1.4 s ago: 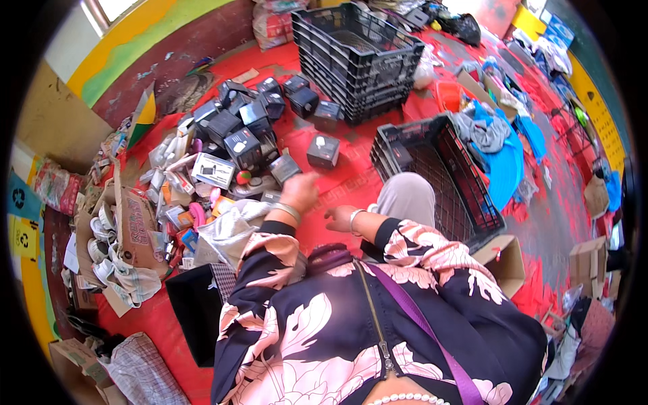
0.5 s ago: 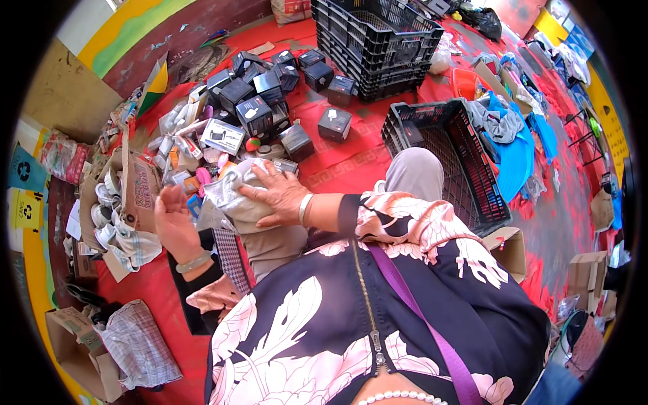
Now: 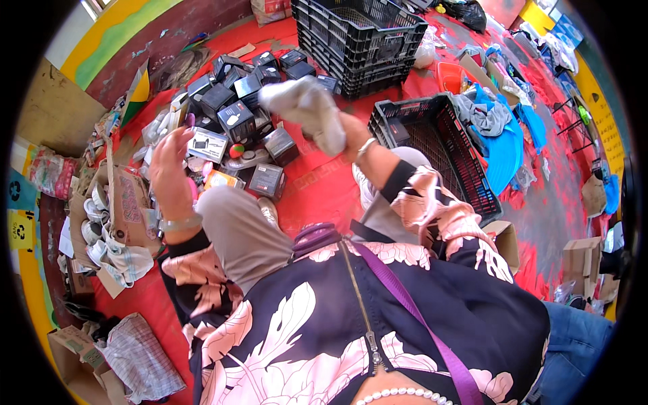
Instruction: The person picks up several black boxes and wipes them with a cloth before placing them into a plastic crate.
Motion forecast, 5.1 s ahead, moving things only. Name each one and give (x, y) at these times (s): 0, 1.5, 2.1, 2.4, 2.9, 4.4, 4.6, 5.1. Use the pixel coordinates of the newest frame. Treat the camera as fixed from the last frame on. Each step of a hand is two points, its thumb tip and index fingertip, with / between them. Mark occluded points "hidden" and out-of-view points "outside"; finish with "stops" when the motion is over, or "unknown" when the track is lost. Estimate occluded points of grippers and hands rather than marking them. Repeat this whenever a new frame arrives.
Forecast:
white cloth: (306, 109) (387, 90) (283, 101) (328, 99) (317, 82) (335, 123) (343, 109) (341, 95)
black product box: (280, 146) (309, 116) (309, 122) (312, 110) (291, 99) (302, 112) (312, 108) (298, 82)
left hand: (171, 139)/(182, 130) (300, 132)/(283, 113) (294, 144)/(277, 105) (290, 140)/(276, 99) (271, 124)/(264, 103) (303, 142)/(277, 102) (296, 146)/(279, 94) (296, 112)/(257, 85)
right hand: (327, 111)/(315, 116) (396, 88)/(395, 77) (299, 92)/(295, 83) (326, 98)/(325, 95) (325, 80)/(315, 86) (313, 101)/(319, 108) (332, 86)/(314, 93) (335, 91)/(329, 85)

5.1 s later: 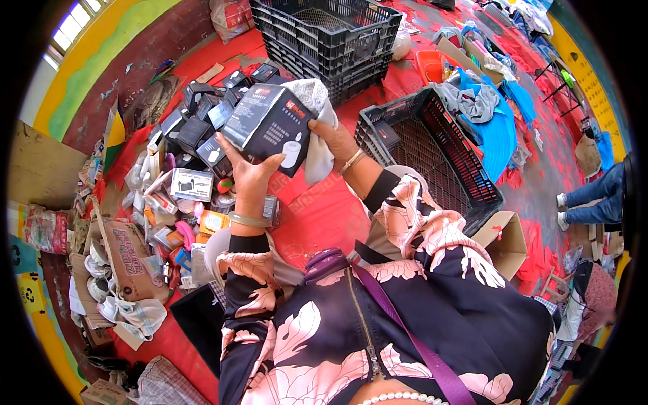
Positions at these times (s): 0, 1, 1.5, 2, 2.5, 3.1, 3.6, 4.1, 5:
white cloth: (317, 116) (299, 112) (237, 175) (356, 110) (290, 104) (281, 169) (291, 158) (272, 130) (322, 199)
black product box: (268, 128) (266, 159) (292, 193) (276, 162) (273, 162) (243, 145) (227, 143) (262, 152) (296, 149)
left hand: (272, 155)/(223, 130) (228, 178)/(240, 160) (283, 189)/(260, 151) (253, 189)/(240, 136) (222, 179)/(236, 163) (209, 165)/(221, 146) (224, 153)/(190, 156) (295, 153)/(262, 132) (281, 162)/(247, 129)
right hand: (311, 120)/(303, 111) (307, 115)/(311, 108) (252, 168)/(240, 146) (342, 83)/(339, 84) (311, 87)/(301, 92) (293, 140)/(279, 142) (312, 141)/(298, 131) (271, 160)/(261, 138) (312, 117)/(293, 129)

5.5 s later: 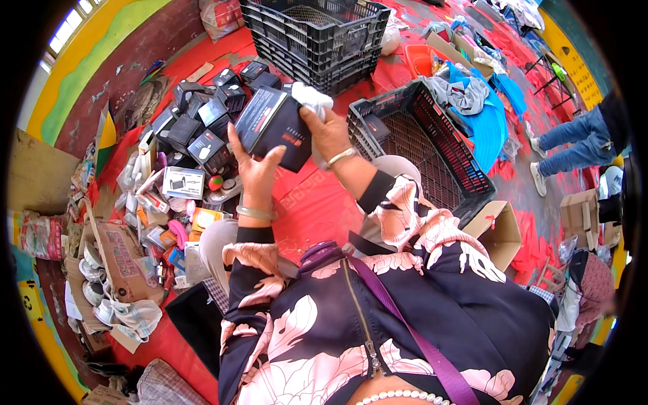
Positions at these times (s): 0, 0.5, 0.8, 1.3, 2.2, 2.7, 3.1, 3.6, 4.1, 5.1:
white cloth: (313, 101) (300, 96) (257, 104) (317, 121) (441, 123) (401, 109) (408, 128) (407, 127) (366, 124) (292, 147)
black product box: (275, 129) (241, 145) (248, 159) (241, 143) (417, 102) (390, 117) stops
black product box with loose flap: (297, 135) (297, 135) (297, 135) (297, 135) (297, 135) (297, 135) (297, 135) (297, 135) (293, 134) (297, 156)
left hand: (272, 145)/(235, 123) (198, 160)/(212, 138) (210, 159)/(229, 137) (196, 165)/(209, 141) (277, 118)/(286, 117) (272, 143)/(279, 143) (271, 150)/(278, 150) (298, 157)/(268, 150) (304, 151)/(281, 133) (303, 165)/(273, 119)
right hand: (304, 109)/(302, 110) (308, 91)/(290, 80) (249, 136)/(245, 111) (293, 105)/(295, 88) (422, 103)/(436, 91) (389, 130)/(400, 109) (410, 127)/(412, 121) (421, 112)/(415, 102) (382, 110)/(375, 100) (281, 145)/(277, 139)

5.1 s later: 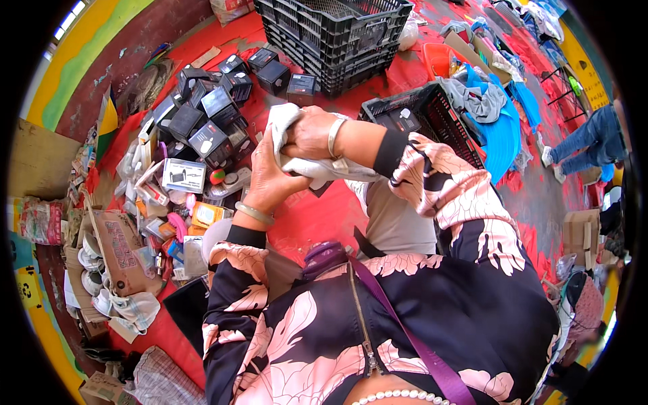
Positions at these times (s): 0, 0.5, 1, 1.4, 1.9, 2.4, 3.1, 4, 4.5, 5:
white cloth: (299, 152) (341, 94) (265, 110) (336, 89) (311, 125) (278, 82) (310, 126) (321, 130) (281, 92) (316, 115)
black product box with loose flap: (304, 167) (290, 154) (288, 160) (276, 146) (280, 158) (260, 123) (256, 103) (266, 116) (266, 131) (227, 128)
left hand: (310, 175)/(279, 123) (292, 181)/(254, 131) (292, 180)/(252, 127) (245, 173)/(227, 132) (234, 169)/(240, 137) (224, 152)/(233, 141) (242, 144)/(230, 129) (256, 130)/(214, 111) (246, 132)/(226, 127) (188, 149)/(213, 136)
right hand: (287, 150)/(283, 142) (333, 73)/(328, 63) (275, 130)/(276, 128) (335, 58)/(319, 64) (290, 118)/(277, 115) (286, 93)/(287, 79) (300, 111)/(295, 77) (308, 122)/(300, 83) (273, 125)/(266, 93) (333, 102)/(323, 90)

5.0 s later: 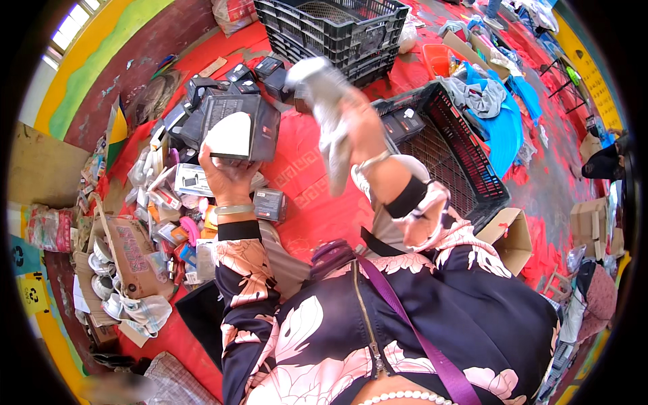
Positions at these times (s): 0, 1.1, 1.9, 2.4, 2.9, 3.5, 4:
white cloth: (324, 111) (315, 106) (323, 90) (273, 93) (329, 174) (311, 89) (250, 92)
black product box with loose flap: (241, 128) (232, 129) (248, 145) (282, 153) (300, 133) (290, 143) (251, 162)
left hand: (205, 147)/(226, 137) (195, 159)/(219, 128) (201, 172)/(221, 141) (230, 162)/(249, 156) (248, 139)/(260, 131) (252, 149)/(266, 135) (220, 164)/(242, 136)
right hand: (339, 99)/(330, 88) (340, 80)/(334, 64) (335, 68)/(322, 63) (298, 92)/(291, 88) (330, 101)/(315, 109) (324, 98)/(308, 102) (288, 120)/(279, 87)

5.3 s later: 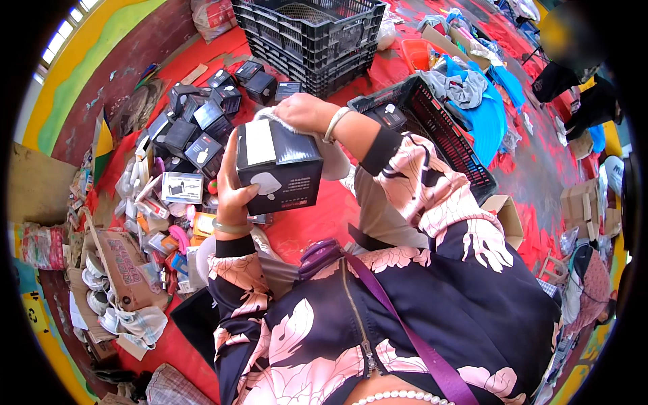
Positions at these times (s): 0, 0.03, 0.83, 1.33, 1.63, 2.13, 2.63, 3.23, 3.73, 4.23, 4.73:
white cloth: (326, 152) (327, 154) (280, 155) (258, 165) (268, 130) (244, 135) (310, 157) (361, 139) (422, 117) (440, 146) (414, 138)
black product box with loose flap: (279, 166) (279, 166) (232, 146) (220, 145) (219, 141) (211, 139) (229, 137) (303, 148) (381, 85) (428, 115) (416, 108)
left hand: (256, 187)/(239, 131) (254, 186)/(241, 132) (192, 166)/(212, 140) (193, 168)/(212, 142) (192, 167)/(209, 139) (193, 164)/(214, 139) (197, 159)/(217, 134) (301, 167)/(262, 116) (305, 135)/(282, 110) (287, 146)/(286, 148) (300, 154)/(300, 153)
right hand: (276, 120)/(275, 120) (280, 118)/(280, 118) (272, 101)/(254, 112) (244, 165)/(240, 166) (266, 123)/(260, 115) (240, 175)/(235, 141) (291, 138)/(291, 137) (331, 154)/(284, 103) (392, 97)/(380, 49) (428, 118)/(443, 98) (410, 117)/(427, 100)

